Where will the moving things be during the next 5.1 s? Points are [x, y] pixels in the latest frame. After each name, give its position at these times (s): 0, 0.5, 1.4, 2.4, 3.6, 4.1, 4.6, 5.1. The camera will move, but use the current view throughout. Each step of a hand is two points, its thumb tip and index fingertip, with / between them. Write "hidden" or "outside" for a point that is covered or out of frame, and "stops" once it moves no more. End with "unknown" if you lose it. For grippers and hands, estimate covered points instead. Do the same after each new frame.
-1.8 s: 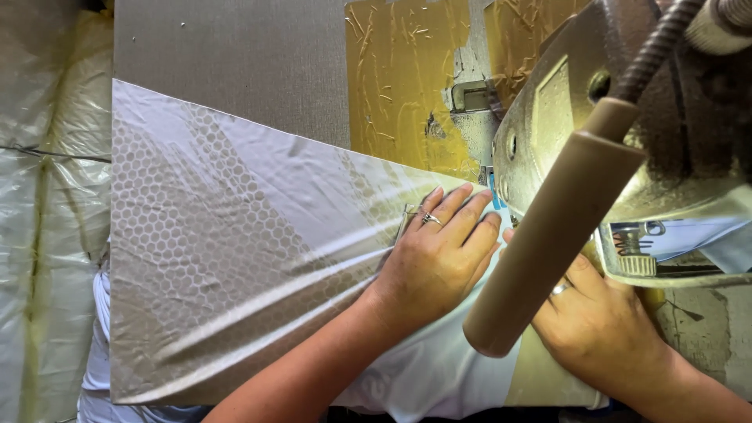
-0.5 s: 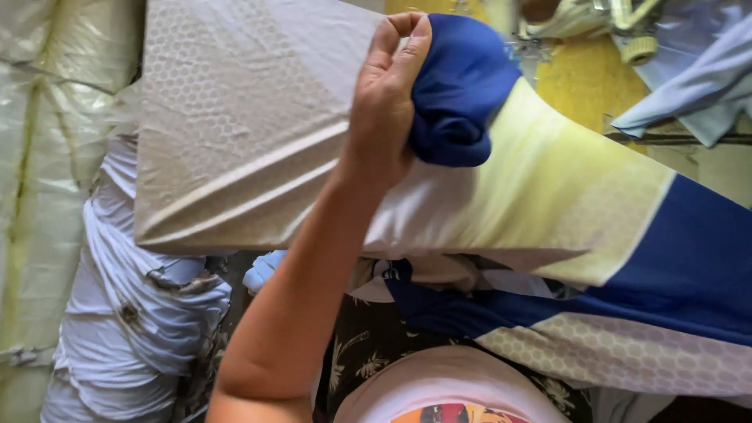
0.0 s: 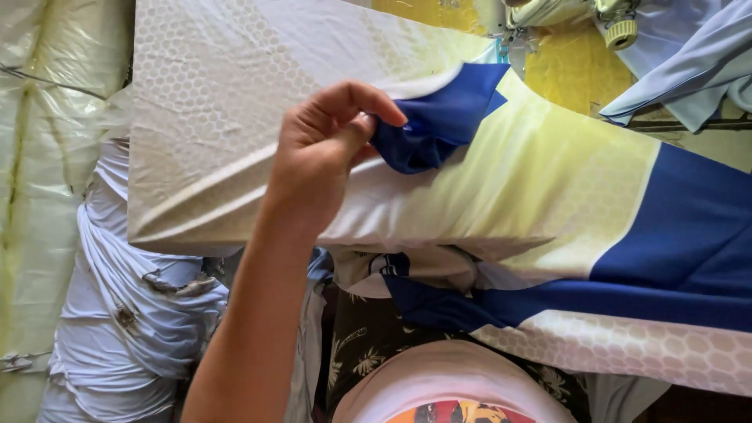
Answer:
white, yellow and blue jersey with honeycomb print: [411, 188] [403, 153] [400, 179] [406, 186] [399, 204] [431, 193] [397, 188] [388, 182]
left hand: [372, 124]/[391, 118] [449, 223]/[463, 204] [513, 293]/[525, 290] [497, 336]/[491, 309] [488, 286]/[510, 266] [451, 191]/[431, 159] [369, 119]/[358, 107] [404, 96]/[393, 108]

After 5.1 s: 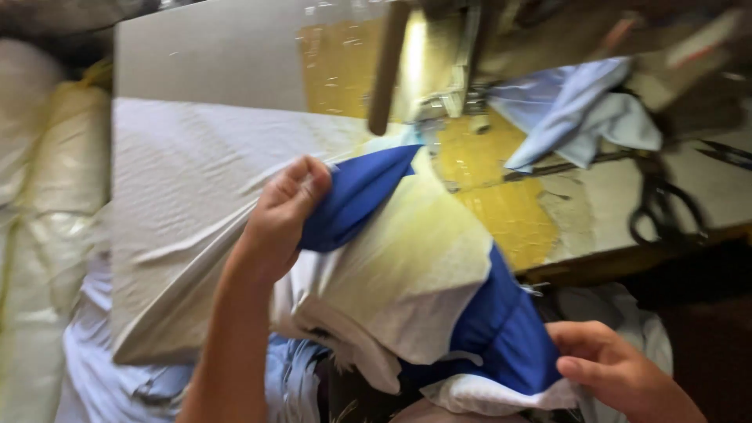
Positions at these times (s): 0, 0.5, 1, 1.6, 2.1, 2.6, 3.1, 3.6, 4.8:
white, yellow and blue jersey with honeycomb print: [329, 258] [356, 243] [326, 237] [309, 250] [294, 245] [283, 246] [282, 231] [295, 231] [305, 202]
left hand: [327, 189]/[321, 200] [347, 276]/[333, 264] [390, 318]/[400, 311] [382, 336]/[381, 328] [368, 333]/[363, 330] [349, 309]/[337, 302] [354, 298]/[352, 293] [363, 311]/[364, 314] [417, 191]/[426, 190]
right hand: [561, 367]/[524, 354] [597, 393]/[556, 380] unknown

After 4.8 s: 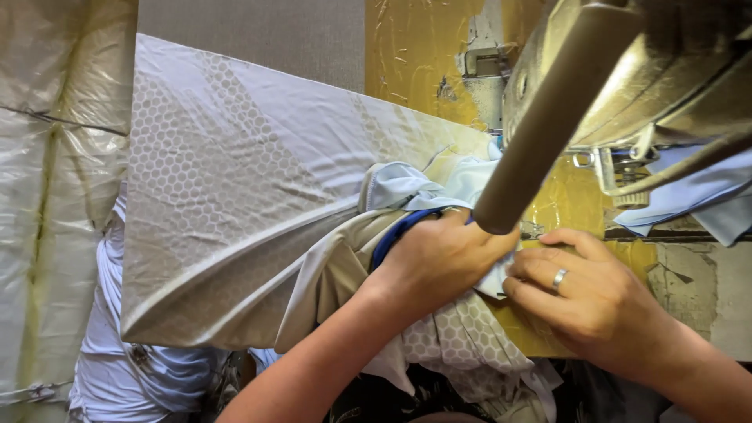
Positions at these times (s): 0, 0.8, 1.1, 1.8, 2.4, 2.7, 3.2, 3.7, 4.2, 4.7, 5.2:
white, yellow and blue jersey with honeycomb print: [347, 223] [351, 217] [343, 211] [344, 211] [340, 211] [337, 204] [325, 192] [322, 196] [329, 201] [316, 214] [323, 205]
left hand: [490, 236]/[504, 238] [463, 224]/[475, 239] [463, 188]/[477, 194] [430, 280]/[453, 298] [506, 228]/[517, 233] [469, 214]/[486, 223] [469, 164]/[486, 168] [491, 228]/[505, 244] outside/[480, 395] [426, 197]/[440, 193] [474, 212]/[469, 229]
right hand: [517, 292]/[510, 287] [527, 301]/[518, 286] [529, 256]/[540, 265] [509, 213]/[506, 203] [516, 279]/[519, 274] [511, 270]/[507, 265] [511, 205]/[509, 208] [531, 230]/[515, 228] [508, 208]/[503, 204] [513, 289]/[509, 262] [499, 280]/[503, 260]

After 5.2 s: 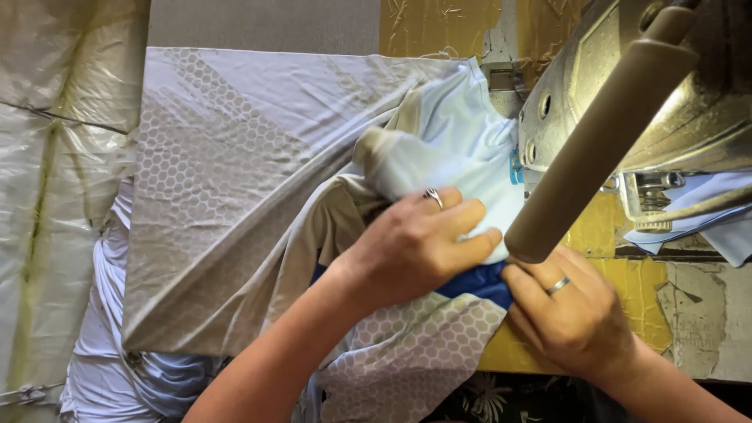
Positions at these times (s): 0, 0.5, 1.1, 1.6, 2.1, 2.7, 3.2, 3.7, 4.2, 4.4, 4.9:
white, yellow and blue jersey with honeycomb print: [329, 211] [336, 206] [337, 206] [333, 207] [361, 248] [325, 202] [336, 220] [325, 211] [338, 235] [328, 261] [297, 290]
left hand: [480, 222]/[474, 239] [499, 225]/[506, 240] [512, 210]/[516, 202] [446, 206]/[469, 169] [398, 92]/[380, 69] [460, 134]/[456, 118] [418, 113]/[441, 72] [463, 75]/[465, 69] [413, 322]/[405, 287] [334, 287]/[324, 276] [360, 343]/[353, 316]
right hand: [503, 289]/[506, 269] [507, 281]/[508, 265] [505, 269]/[520, 281] [495, 283]/[496, 273] [527, 319]/[508, 298] [445, 381]/[408, 345] outside/[467, 381] [467, 416]/[463, 400] outside/[448, 409] outside outside/[381, 415]

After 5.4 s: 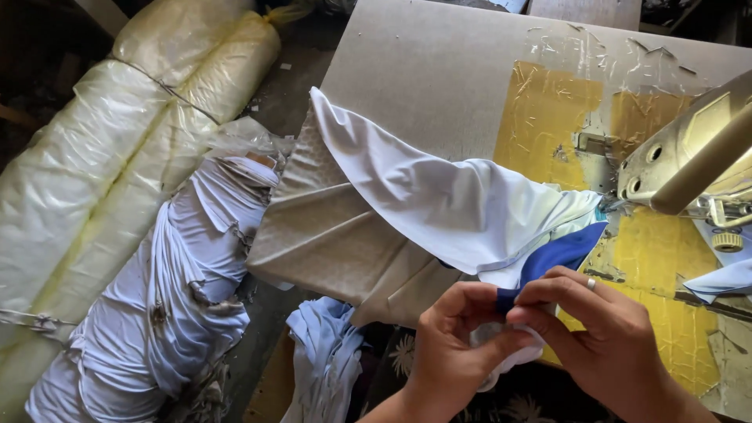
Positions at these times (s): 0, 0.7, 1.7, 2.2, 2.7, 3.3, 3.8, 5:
white, yellow and blue jersey with honeycomb print: [435, 241] [437, 236] [464, 223] [450, 218] [459, 211] [447, 197] [475, 198] [451, 195]
left hand: [529, 339]/[500, 300] [523, 311]/[519, 298] [513, 325]/[510, 327] [522, 226]/[534, 225] [573, 235]/[572, 250] [561, 189]/[575, 188] [582, 251]/[583, 250] [590, 197]/[587, 200]
right hand: [512, 312]/[523, 306] [535, 306]/[544, 304] [609, 253]/[605, 242] [580, 290]/[582, 290] [590, 284]/[583, 283] [596, 241]/[596, 240] [585, 242]/[590, 236] [602, 254]/[598, 243]

